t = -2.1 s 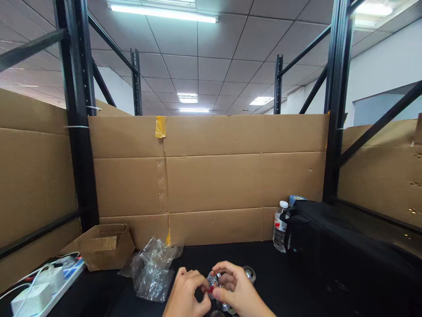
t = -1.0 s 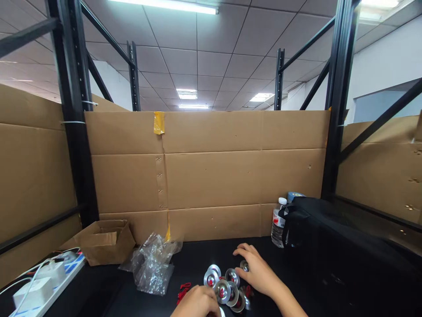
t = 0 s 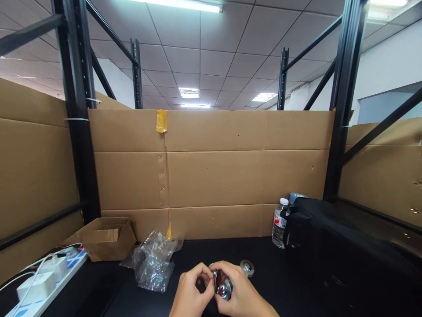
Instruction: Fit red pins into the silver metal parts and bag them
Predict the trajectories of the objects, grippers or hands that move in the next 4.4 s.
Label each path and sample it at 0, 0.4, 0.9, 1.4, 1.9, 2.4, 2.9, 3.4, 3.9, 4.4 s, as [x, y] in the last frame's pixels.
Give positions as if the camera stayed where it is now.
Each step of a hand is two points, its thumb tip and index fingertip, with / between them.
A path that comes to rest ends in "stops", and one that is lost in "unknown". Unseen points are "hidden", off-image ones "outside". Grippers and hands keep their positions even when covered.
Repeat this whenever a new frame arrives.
silver metal disc: [217, 281] [250, 254] [246, 267] [246, 269] [247, 269] hidden hidden hidden hidden hidden
silver metal disc: [211, 279] [211, 279] [211, 280] [206, 276] [215, 276] [244, 263] [246, 266] [246, 267] stops
left hand: [212, 280]/[211, 284] [183, 279]/[188, 281] [210, 283]/[215, 284] [206, 275]/[206, 282] [212, 278]/[213, 280] [180, 299]/[187, 300] [205, 279]/[219, 273] [209, 270]/[211, 273] [212, 265]/[215, 265] [215, 279]/[214, 278]
right hand: [219, 298]/[208, 275] [254, 264]/[244, 243] [246, 276]/[240, 262] [248, 276]/[243, 268] [213, 298]/[209, 268] [246, 273]/[239, 259] [246, 271]/[242, 257] [226, 280]/[221, 253] [213, 288]/[210, 259] [211, 299]/[207, 269]

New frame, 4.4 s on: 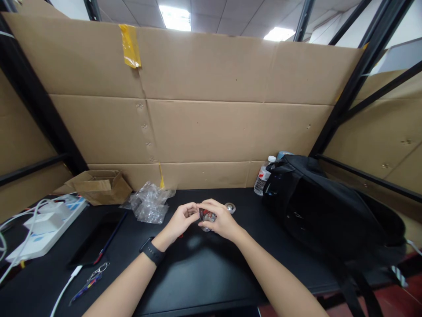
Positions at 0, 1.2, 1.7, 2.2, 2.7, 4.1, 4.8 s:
silver metal disc: [201, 213] [229, 206] [229, 207] [229, 207] hidden hidden hidden
silver metal disc: hidden [208, 224] [201, 223] [200, 211] [224, 201] [229, 207] [229, 207]
silver metal disc: [214, 224] [214, 224] [214, 224] [214, 224] [214, 224] [204, 219] [198, 215]
left hand: [202, 215]/[201, 214] [208, 227]/[208, 228] [202, 216]/[204, 218] [199, 215]/[199, 213] [180, 219]/[184, 221] [201, 220]/[205, 220] [201, 214]/[200, 217]
right hand: [199, 226]/[195, 208] [226, 211]/[224, 200] [199, 236]/[202, 224] [201, 220]/[201, 203] [222, 207]/[220, 198] [203, 218]/[201, 220] [203, 211]/[197, 209]

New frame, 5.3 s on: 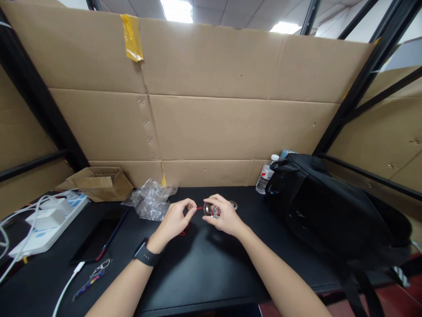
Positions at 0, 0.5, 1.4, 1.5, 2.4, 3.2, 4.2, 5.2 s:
silver metal disc: [208, 209] [231, 204] hidden hidden hidden hidden hidden hidden
silver metal disc: [219, 212] [219, 212] [208, 205] [205, 207] [218, 202] hidden hidden hidden
silver metal disc: [213, 214] [213, 214] [213, 214] [213, 214] [213, 214] [216, 212] [203, 210] [220, 200]
left hand: [196, 208]/[196, 211] [182, 218]/[184, 220] [195, 212]/[201, 211] [199, 211]/[203, 208] [185, 218]/[188, 219] [193, 221]/[196, 224] [203, 213]/[206, 208] [191, 211]/[191, 210]
right hand: [205, 218]/[203, 201] [230, 211]/[228, 202] [209, 210]/[206, 201] [206, 215]/[203, 202] [219, 211]/[214, 199] [221, 212]/[217, 215] [208, 211]/[205, 209] [216, 207]/[215, 198]

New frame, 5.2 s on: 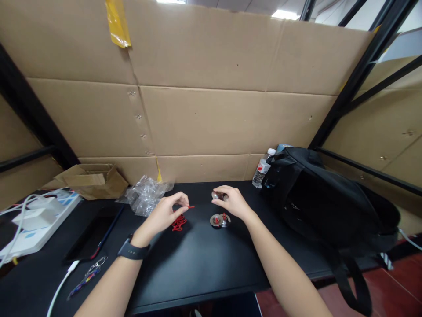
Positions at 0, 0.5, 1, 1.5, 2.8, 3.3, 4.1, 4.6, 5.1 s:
silver metal disc: [217, 195] [228, 200] [228, 199] [229, 199] hidden hidden hidden hidden hidden
silver metal disc: [216, 220] [216, 220] [212, 218] [200, 215] [226, 196] [228, 200] [228, 200] [228, 200] hidden
silver metal disc: [225, 220] [225, 220] [225, 220] [225, 220] [225, 220] [225, 220] [201, 210] [198, 209] [228, 199]
left hand: [188, 207]/[187, 206] [180, 218]/[182, 217] [183, 213]/[185, 216] [201, 217]/[204, 216] [183, 213]/[184, 213] [183, 217]/[183, 218] [200, 213]/[201, 213] [192, 212]/[197, 212] [177, 218]/[182, 215]
right hand: [213, 202]/[212, 193] [227, 205]/[224, 199] [220, 224]/[214, 220] [203, 213]/[200, 213] [225, 192]/[225, 190] [232, 198]/[227, 193] [203, 211]/[204, 210] [199, 221]/[199, 202] [227, 205]/[226, 197]

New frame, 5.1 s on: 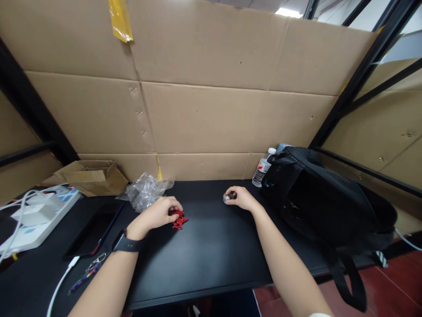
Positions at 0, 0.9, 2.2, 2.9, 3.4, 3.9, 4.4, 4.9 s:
bunch of red pins: [179, 221] [183, 216] [187, 217] stops
left hand: [178, 215]/[182, 212] [181, 221]/[189, 214] [177, 224]/[191, 208] [193, 211]/[197, 202] [190, 210]/[198, 202] [193, 207]/[195, 202] [196, 230]/[197, 204] [195, 230]/[194, 204]
right hand: [227, 203]/[226, 196] [228, 205]/[224, 190] [228, 205]/[224, 193] [227, 205]/[224, 192] [228, 205]/[225, 193] [228, 207]/[225, 195] [222, 210]/[224, 191] [225, 213]/[229, 192]

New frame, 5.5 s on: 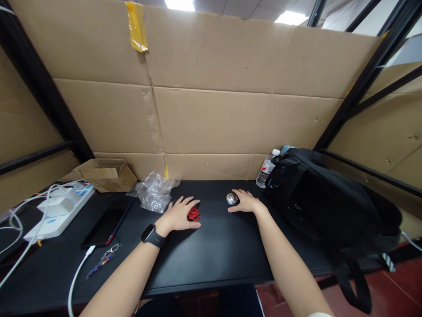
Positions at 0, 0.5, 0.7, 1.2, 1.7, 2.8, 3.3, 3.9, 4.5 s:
silver metal disc: [231, 199] [231, 198] [231, 198] [231, 199] [230, 196] [204, 200] [205, 201] [207, 202] [205, 207]
left hand: [198, 227]/[200, 201] [202, 221]/[201, 221] [204, 218]/[203, 221] [205, 206]/[207, 205] [205, 204]/[205, 203] [201, 199]/[203, 200] [202, 199]/[204, 201] [204, 202]/[205, 203] [200, 202]/[204, 196]
right hand: [229, 212]/[232, 191] [232, 203]/[230, 195] [232, 204]/[230, 194] [233, 204]/[231, 195] [232, 204]/[231, 194] [204, 212]/[205, 194] [204, 211]/[208, 196] [207, 204]/[208, 205] [212, 206]/[212, 206]

